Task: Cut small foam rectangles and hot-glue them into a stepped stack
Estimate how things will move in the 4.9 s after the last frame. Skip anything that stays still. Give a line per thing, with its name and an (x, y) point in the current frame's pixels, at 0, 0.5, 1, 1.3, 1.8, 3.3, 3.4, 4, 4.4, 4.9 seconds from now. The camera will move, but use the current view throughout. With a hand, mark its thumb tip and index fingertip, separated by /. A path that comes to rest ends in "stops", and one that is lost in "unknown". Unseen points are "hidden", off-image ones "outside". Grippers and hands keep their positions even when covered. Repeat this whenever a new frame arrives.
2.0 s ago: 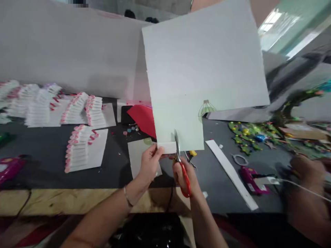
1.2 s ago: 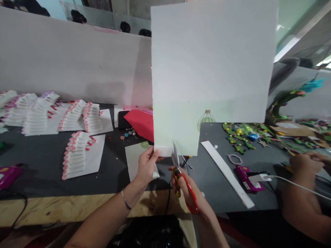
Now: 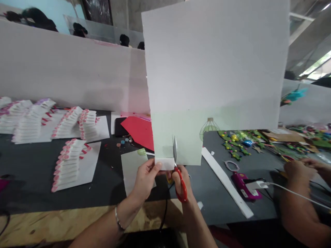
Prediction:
red and yellow handled scissors: (176, 169) (177, 169) (178, 170) (178, 170) (179, 170) hidden (198, 185) (191, 182) (190, 182) (184, 169)
large white and pale green foam sheet: (212, 74) (212, 78) (211, 84) (211, 84) (210, 83) (245, 84) (235, 81) (194, 101) (202, 93) (238, 63)
small white foam rectangle: (165, 164) (166, 165) (167, 166) (167, 166) (167, 166) (161, 162) (162, 162) (162, 162) (165, 164) (169, 170)
left hand: (163, 162)/(165, 161) (165, 163)/(166, 162) (165, 164)/(166, 162) (165, 164)/(166, 162) (166, 165)/(167, 163) (160, 160)/(160, 159) (160, 160)/(160, 159) (160, 161)/(159, 159) (164, 164)/(163, 161) (168, 168)/(167, 166)
right hand: (169, 171)/(172, 175) (170, 173)/(171, 178) (171, 173)/(173, 179) (171, 173)/(173, 180) (169, 171)/(174, 182) unknown

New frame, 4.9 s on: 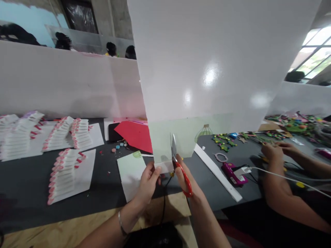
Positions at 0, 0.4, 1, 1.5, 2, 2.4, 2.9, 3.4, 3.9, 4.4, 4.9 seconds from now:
red and yellow handled scissors: (176, 164) (175, 162) (174, 162) (175, 161) (175, 161) (175, 158) (177, 159) (178, 157) (178, 154) (176, 152) (195, 169)
large white and pale green foam sheet: (209, 69) (190, 77) (192, 76) (189, 81) (188, 81) (193, 81) (193, 83) (197, 86) (197, 85) (194, 87) (171, 90)
small white foam rectangle: (164, 167) (164, 167) (163, 167) (164, 167) (164, 168) (166, 169) (167, 170) (168, 172) (168, 172) (167, 171) (158, 160)
left hand: (163, 166)/(162, 165) (164, 167)/(163, 166) (164, 166)/(163, 167) (164, 166)/(163, 167) (164, 167)/(163, 168) (166, 168)/(165, 170) (166, 168)/(166, 171) (167, 169)/(166, 173) (167, 170)/(166, 174) (166, 169)/(165, 172) (157, 160)/(156, 159)
right hand: (177, 167)/(166, 159) (174, 164)/(165, 159) (169, 164)/(169, 165) (166, 163)/(169, 165) (166, 163)/(170, 166) (169, 158)/(170, 162) (169, 160)/(174, 165) (170, 155)/(175, 163) (170, 153)/(175, 161) (170, 154)/(173, 160) (187, 171)/(184, 163)

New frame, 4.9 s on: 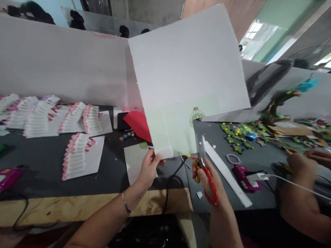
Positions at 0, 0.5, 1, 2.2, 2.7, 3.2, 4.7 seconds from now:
red and yellow handled scissors: (203, 167) (194, 159) (200, 159) (172, 174) (167, 171) (167, 172) (169, 169)
large white and pale green foam sheet: (186, 77) (159, 86) (158, 97) (115, 115) (116, 117) hidden (121, 115)
small white foam rectangle: (164, 153) (174, 161) (184, 163) hidden hidden hidden hidden
left hand: (163, 153)/(161, 152) (176, 162)/(169, 155) (153, 142)/(155, 141) (149, 142)/(145, 138) (153, 147)/(151, 145) unknown
right hand: (194, 167)/(190, 159) (181, 158)/(188, 154) (190, 159)/(194, 155) (169, 180)/(163, 175) (164, 173)/(160, 174) (163, 174)/(162, 176) (162, 171)/(161, 170)

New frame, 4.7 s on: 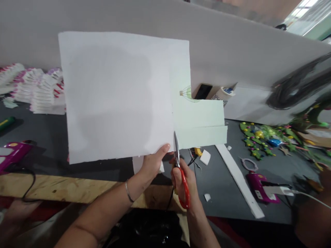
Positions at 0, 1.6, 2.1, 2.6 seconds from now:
red and yellow handled scissors: (178, 166) (184, 177) (253, 164) (265, 223)
large white and pale green foam sheet: (130, 98) (124, 92) (140, 81) (130, 72)
long pale green foam strip: hidden (203, 134) (213, 148) (220, 184)
left hand: (168, 144)/(168, 146) (165, 141)/(162, 140) (172, 145)/(167, 140) (168, 128)/(159, 120)
right hand: (171, 168)/(168, 165) (183, 184)/(175, 172) (239, 149)/(246, 148) (245, 193)/(252, 196)

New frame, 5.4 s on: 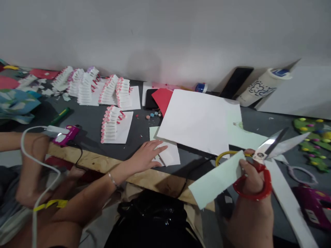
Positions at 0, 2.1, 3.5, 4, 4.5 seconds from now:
red and yellow handled scissors: (258, 162) (230, 140) (214, 136) (200, 147) (190, 158)
long pale green foam strip: (218, 179) (193, 145) (182, 141) (192, 127) (201, 129)
small pale green foam rectangle: hidden (154, 143) (158, 144) (163, 137) (172, 142)
left hand: (159, 164)/(165, 148) (134, 156)/(138, 148) (159, 154)/(161, 138) (165, 146)/(165, 130) (169, 145)/(168, 132)
right hand: (237, 159)/(244, 154) (213, 140)/(219, 134) (198, 136)/(204, 129) (190, 143)/(190, 140) (177, 145)/(178, 143)

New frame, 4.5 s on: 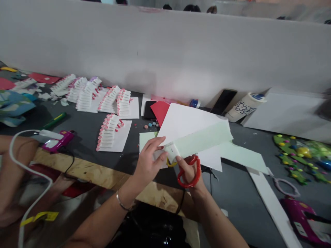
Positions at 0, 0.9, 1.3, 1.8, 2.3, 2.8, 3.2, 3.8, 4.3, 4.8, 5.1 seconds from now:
red and yellow handled scissors: (189, 167) (191, 152) (191, 152) (198, 153) (196, 151) (191, 151) (189, 150) (191, 149) (185, 151) (188, 151) (188, 151)
long pale green foam strip: (199, 140) (187, 131) (184, 131) (193, 129) (191, 128) (184, 132) (183, 134) (182, 131) (177, 132) (180, 137) (181, 136)
small white foam rectangle: (150, 157) (150, 157) (150, 157) (150, 157) (150, 157) (150, 157) (150, 157) (151, 152) (163, 153) (167, 151) (166, 151)
small pale green foam rectangle: (172, 151) (169, 151) (169, 151) (178, 150) (176, 148) (170, 146) (152, 140) (145, 139) stops
left hand: (169, 154)/(169, 141) (162, 150)/(162, 144) (163, 151)/(162, 143) unknown
right hand: (177, 155)/(177, 153) (174, 157)/(182, 147) (174, 156)/(182, 148) (183, 153)/(189, 146) (182, 153)/(187, 143) (176, 154)/(184, 146) (174, 154)/(181, 147) (176, 153)/(183, 148) (171, 158)/(178, 147) stops

